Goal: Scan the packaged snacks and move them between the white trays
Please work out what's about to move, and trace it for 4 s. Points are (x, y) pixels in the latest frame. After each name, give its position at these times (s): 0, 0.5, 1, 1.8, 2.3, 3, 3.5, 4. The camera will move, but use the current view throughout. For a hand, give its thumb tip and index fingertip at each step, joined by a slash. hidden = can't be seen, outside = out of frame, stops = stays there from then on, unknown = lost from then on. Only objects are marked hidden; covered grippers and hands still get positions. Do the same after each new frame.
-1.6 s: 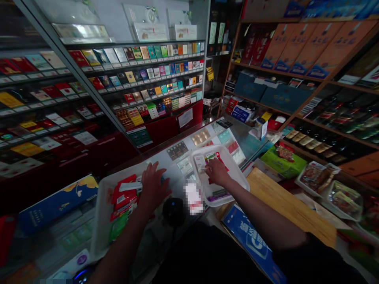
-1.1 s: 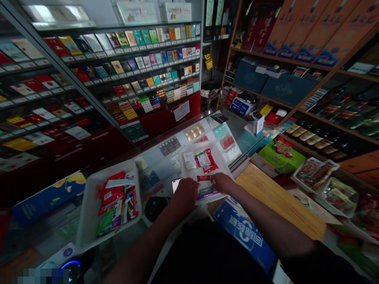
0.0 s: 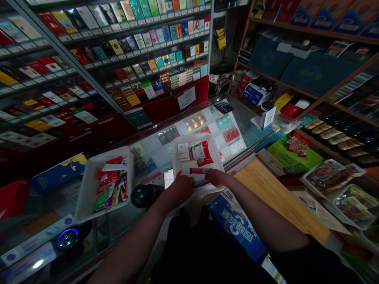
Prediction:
purple candy stick pack: (200, 183) (194, 172) (184, 169) (155, 173) (145, 174) (150, 173) (139, 170) (118, 175)
left hand: (192, 188)/(192, 187) (184, 176)/(185, 175) (169, 174)/(168, 172) (125, 182)/(130, 181) (110, 183)/(116, 182) (116, 179)/(121, 180) (104, 176)/(109, 176) (83, 185)/(91, 182)

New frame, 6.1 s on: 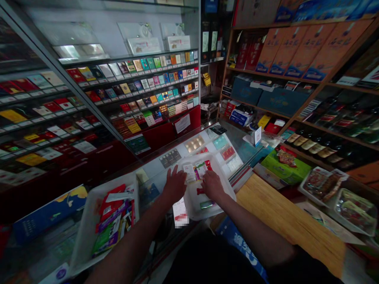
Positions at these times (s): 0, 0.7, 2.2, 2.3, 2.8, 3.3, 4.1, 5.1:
small white snack packet: (189, 172) (192, 172) (170, 178) (168, 183) (161, 188) (160, 189) (160, 189) (121, 202)
left hand: (185, 185)/(188, 175) (189, 181)/(191, 164) (165, 192)/(165, 178) (161, 195)/(161, 182) (148, 204)/(152, 196) (147, 204)/(151, 198) (146, 203)/(150, 198) (100, 217)/(106, 212)
right hand: (203, 183)/(202, 178) (197, 178)/(195, 168) (181, 183)/(173, 176) (176, 188)/(168, 182) (167, 195)/(160, 188) (163, 198)/(157, 193) (162, 197)/(155, 192) (120, 210)/(118, 207)

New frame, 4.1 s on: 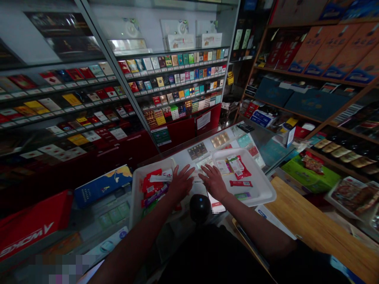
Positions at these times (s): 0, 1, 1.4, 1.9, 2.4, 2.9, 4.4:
small white snack packet: (197, 175) (162, 182) (167, 180) stops
left hand: (191, 184)/(194, 180) (153, 191)/(157, 187) (161, 187)/(164, 183) (199, 176)/(200, 170) (224, 175)/(223, 166) (226, 171)/(225, 161) (223, 165)/(223, 163)
right hand: (204, 181)/(198, 176) (169, 187)/(165, 184) (174, 186)/(172, 180) (209, 175)/(204, 167) (232, 174)/(228, 164) (233, 174)/(227, 161) (231, 166)/(228, 162)

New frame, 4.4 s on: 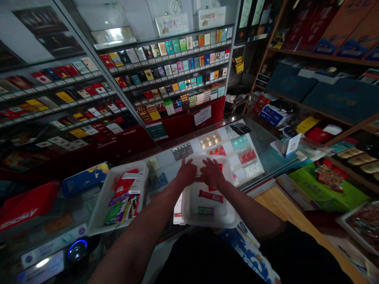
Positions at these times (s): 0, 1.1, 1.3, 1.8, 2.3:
small white snack packet: (198, 170) (176, 176) (169, 179) (164, 182) (164, 186)
left hand: (194, 174)/(196, 172) (165, 184)/(171, 180) (157, 188)/(163, 183) (151, 192)/(157, 189) (152, 196)/(156, 195)
right hand: (202, 177)/(201, 171) (181, 184)/(175, 178) (173, 186)/(169, 182) (165, 192)/(161, 190) (162, 197)/(161, 195)

